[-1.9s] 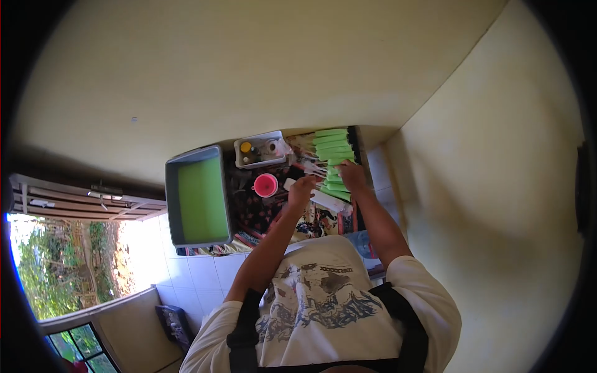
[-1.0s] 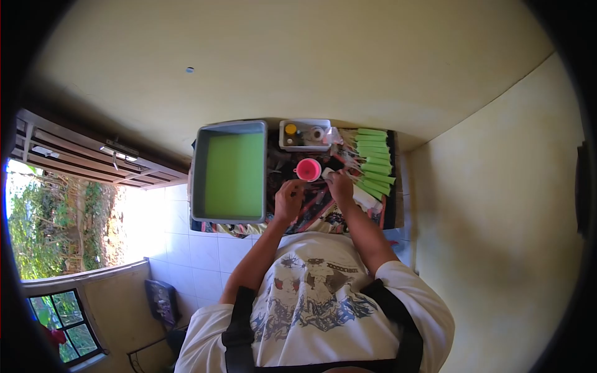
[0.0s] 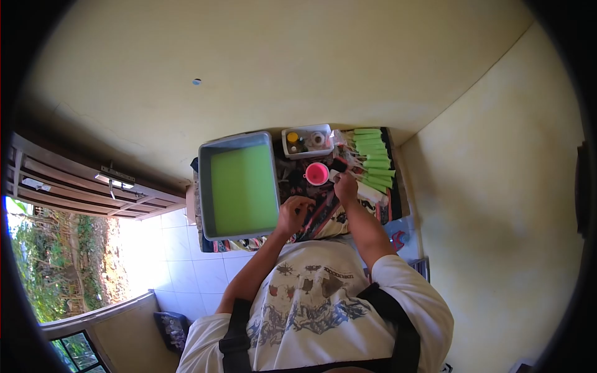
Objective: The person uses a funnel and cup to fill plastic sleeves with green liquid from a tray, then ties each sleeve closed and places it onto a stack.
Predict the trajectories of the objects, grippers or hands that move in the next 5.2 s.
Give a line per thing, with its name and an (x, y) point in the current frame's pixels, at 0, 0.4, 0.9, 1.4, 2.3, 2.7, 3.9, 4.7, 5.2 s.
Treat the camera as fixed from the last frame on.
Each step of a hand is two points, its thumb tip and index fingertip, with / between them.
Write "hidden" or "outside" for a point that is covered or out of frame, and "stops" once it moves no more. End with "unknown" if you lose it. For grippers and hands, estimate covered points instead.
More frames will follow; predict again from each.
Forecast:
pink plastic funnel: (317, 173) (317, 173) (317, 173) (316, 173) (324, 163) (311, 168) (281, 191) (215, 206) (202, 208)
translucent plastic cup: hidden hidden hidden hidden (310, 184) (310, 184) (319, 176) (255, 175) (249, 190)
narrow plastic sleeve: (337, 176) (344, 167) (318, 179) (298, 200) (294, 196) (294, 198) (282, 215) hidden hidden
left hand: (306, 205)/(311, 202) (312, 194)/(315, 189) (313, 175)/(308, 171) (292, 188)/(288, 189) (294, 194)/(291, 192) (295, 194)/(292, 192) (291, 203)/(275, 191) (220, 219)/(197, 209) (203, 223)/(182, 213)
right hand: (335, 178)/(338, 177) (343, 166)/(345, 165) (319, 173)/(319, 163) (318, 184)/(317, 175) (333, 174)/(334, 169) (321, 186)/(321, 179) (321, 185)/(331, 160) (258, 186)/(256, 159) (254, 190)/(240, 180)

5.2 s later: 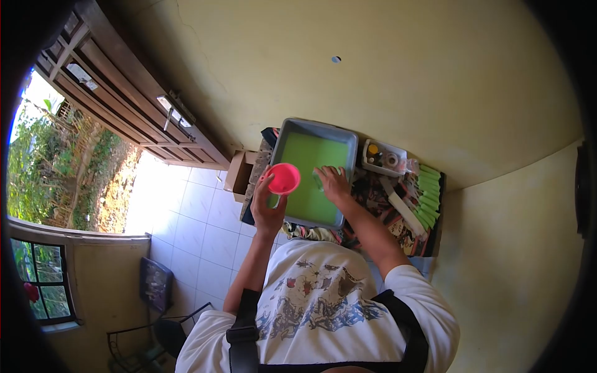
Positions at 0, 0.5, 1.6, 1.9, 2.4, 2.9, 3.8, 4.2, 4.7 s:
pink plastic funnel: (283, 178) (287, 180) (414, 185) (418, 182) (414, 178) (414, 176) (409, 176) (398, 174) (385, 179)
translucent plastic cup: (321, 180) (322, 176) (446, 178) (452, 177) (450, 172) (450, 169) (446, 168) (425, 173) (388, 191)
narrow plastic sleeve: hidden (277, 202) hidden hidden hidden (416, 199) (408, 198) (399, 198) (401, 200)
left hand: (285, 194)/(272, 175) (291, 195)/(278, 175) (414, 197)/(417, 174) (417, 195)/(421, 173) (417, 192)/(419, 168) (415, 189)/(418, 166) (409, 189)/(412, 165) (398, 191)/(397, 164) (389, 195)/(373, 163)
right hand: (327, 182)/(317, 167) (320, 189)/(330, 162) (443, 189)/(458, 164) (448, 187)/(461, 163) (447, 183)/(459, 158) (448, 181)/(457, 155) (443, 180)/(454, 153) (415, 183)/(436, 165) (379, 200)/(399, 183)

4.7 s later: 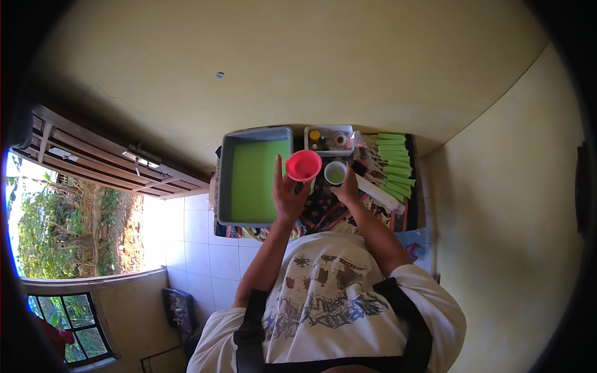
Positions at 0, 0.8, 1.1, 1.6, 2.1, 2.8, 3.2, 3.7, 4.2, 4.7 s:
pink plastic funnel: (303, 166) (345, 156) (336, 173) stops
narrow plastic sleeve: (322, 183) (333, 184) (328, 187) (330, 191) (332, 197) (345, 199) (357, 212) (366, 196) (374, 193) (373, 194)
left hand: (308, 181)/(275, 156) (328, 180)/(311, 162) (323, 181)/(313, 168) (324, 189)/(319, 172) (333, 198)/(334, 188) (338, 203)/(339, 192) (347, 196)/(355, 198) (355, 200)/(360, 205) (376, 201)/(370, 207) (362, 188)/(370, 192)
right hand: (331, 184)/(346, 162) (342, 167)/(351, 138) (337, 183)/(342, 156) (328, 183)/(326, 176) (332, 192)/(330, 190) (350, 192)/(345, 187) (361, 226)/(358, 221) (389, 206)/(386, 204) (381, 187)/(378, 184) (379, 199)/(377, 197)

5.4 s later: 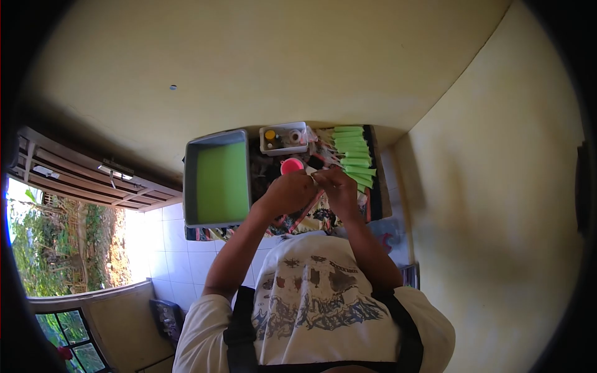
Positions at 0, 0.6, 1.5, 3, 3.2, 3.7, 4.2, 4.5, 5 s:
narrow plastic sleeve: (313, 181) (315, 196) (327, 165) (283, 171) (280, 170) (286, 177) (315, 185) (343, 171) (355, 166)
left hand: (311, 188)/(309, 188) (309, 184)/(307, 182) (313, 164)/(314, 158) (278, 169)/(277, 164) (276, 168)/(275, 163) (284, 176)/(283, 173) (305, 176)/(304, 176) (329, 162)/(333, 164) (340, 176)/(341, 176)
right hand: (320, 174)/(317, 174) (311, 181)/(309, 177) (319, 163)/(320, 157) (285, 163)/(281, 165) (284, 161)/(281, 161) (292, 163)/(290, 163) (316, 177)/(324, 156) (347, 179)/(351, 166) (359, 171)/(360, 160)

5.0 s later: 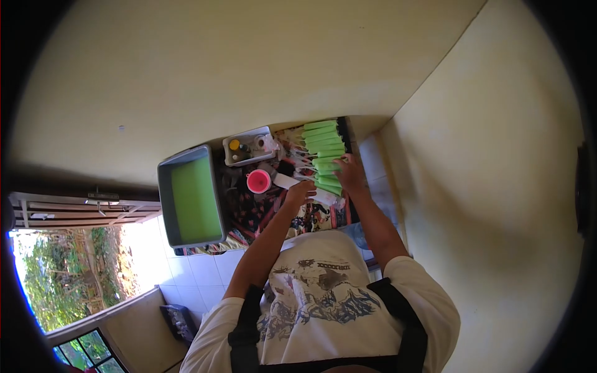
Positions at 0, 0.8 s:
left hand: (311, 183)/(313, 182) (242, 195)/(242, 187)
right hand: (333, 174)/(334, 161) (275, 177)/(279, 170)

